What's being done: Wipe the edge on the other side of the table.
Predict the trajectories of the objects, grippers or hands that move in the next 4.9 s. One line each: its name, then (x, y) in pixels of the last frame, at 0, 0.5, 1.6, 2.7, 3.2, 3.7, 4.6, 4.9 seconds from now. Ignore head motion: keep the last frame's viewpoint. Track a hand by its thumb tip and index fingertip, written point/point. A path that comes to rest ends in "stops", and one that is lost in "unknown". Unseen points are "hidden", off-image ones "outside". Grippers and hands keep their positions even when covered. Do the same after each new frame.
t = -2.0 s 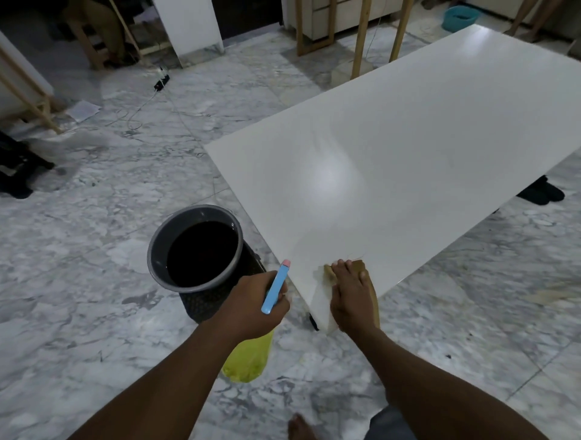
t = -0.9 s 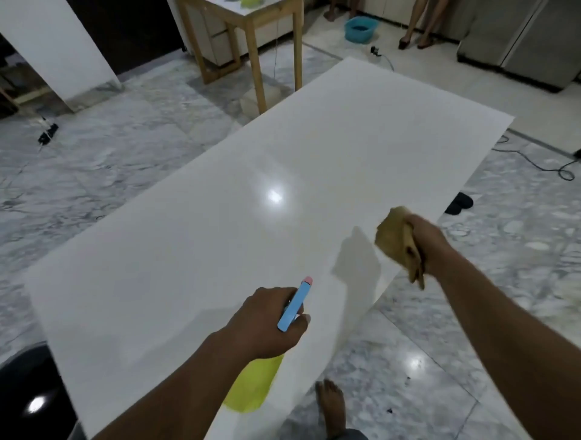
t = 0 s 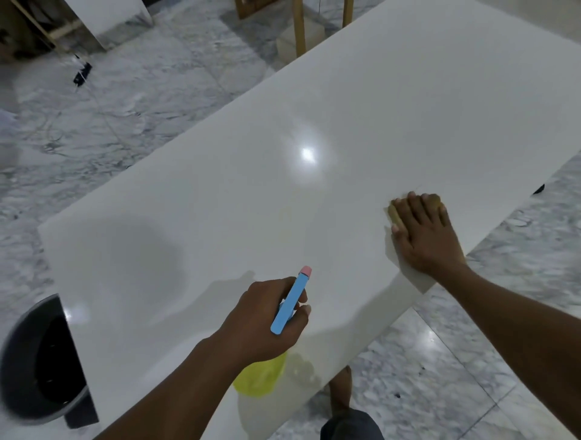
yellow spray bottle with blue trigger: (268, 356) outside outside outside outside outside (580, 145) outside
folded tan cloth: (418, 227) (296, 352) outside outside outside outside outside outside
left hand: (307, 305)/(301, 306) outside outside outside outside outside outside outside
right hand: (399, 228)/(402, 202) (277, 357)/(284, 318) outside outside outside outside outside outside

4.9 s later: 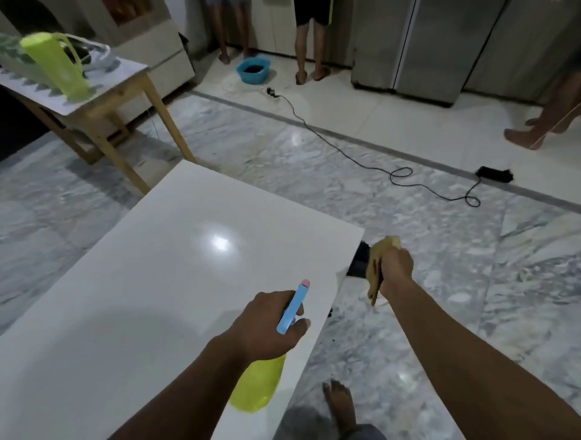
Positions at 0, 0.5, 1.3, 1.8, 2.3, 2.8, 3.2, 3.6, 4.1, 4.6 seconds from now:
yellow spray bottle with blue trigger: (264, 365) (280, 316) outside outside outside hidden hidden hidden hidden hidden
folded tan cloth: (379, 265) (348, 232) (307, 326) outside outside outside outside hidden hidden hidden
left hand: (307, 318)/(299, 314) (313, 284)/(305, 283) outside outside outside unknown
right hand: (391, 246)/(380, 251) (351, 227)/(353, 219) (308, 327)/(319, 310) outside outside outside outside unknown

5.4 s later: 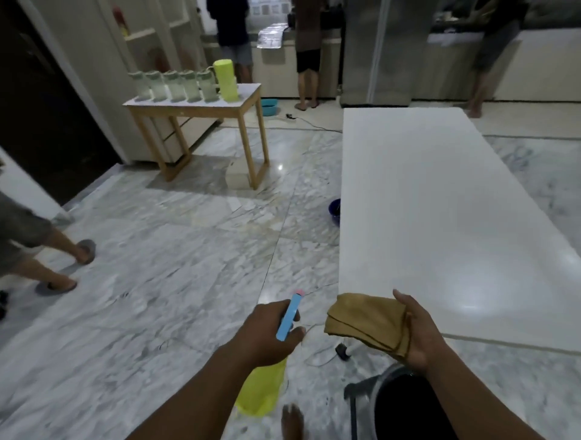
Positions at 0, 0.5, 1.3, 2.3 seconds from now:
yellow spray bottle with blue trigger: (267, 368) (292, 240) (373, 203) (388, 224)
folded tan cloth: (369, 323) (384, 258) (417, 244) (382, 267)
left hand: (305, 326)/(297, 320) (325, 225)/(322, 220) (401, 204)/(406, 203) (382, 228)/(418, 217)
right hand: (390, 292)/(364, 303) (388, 245)/(381, 252) (421, 236)/(416, 239) (368, 258)/(382, 267)

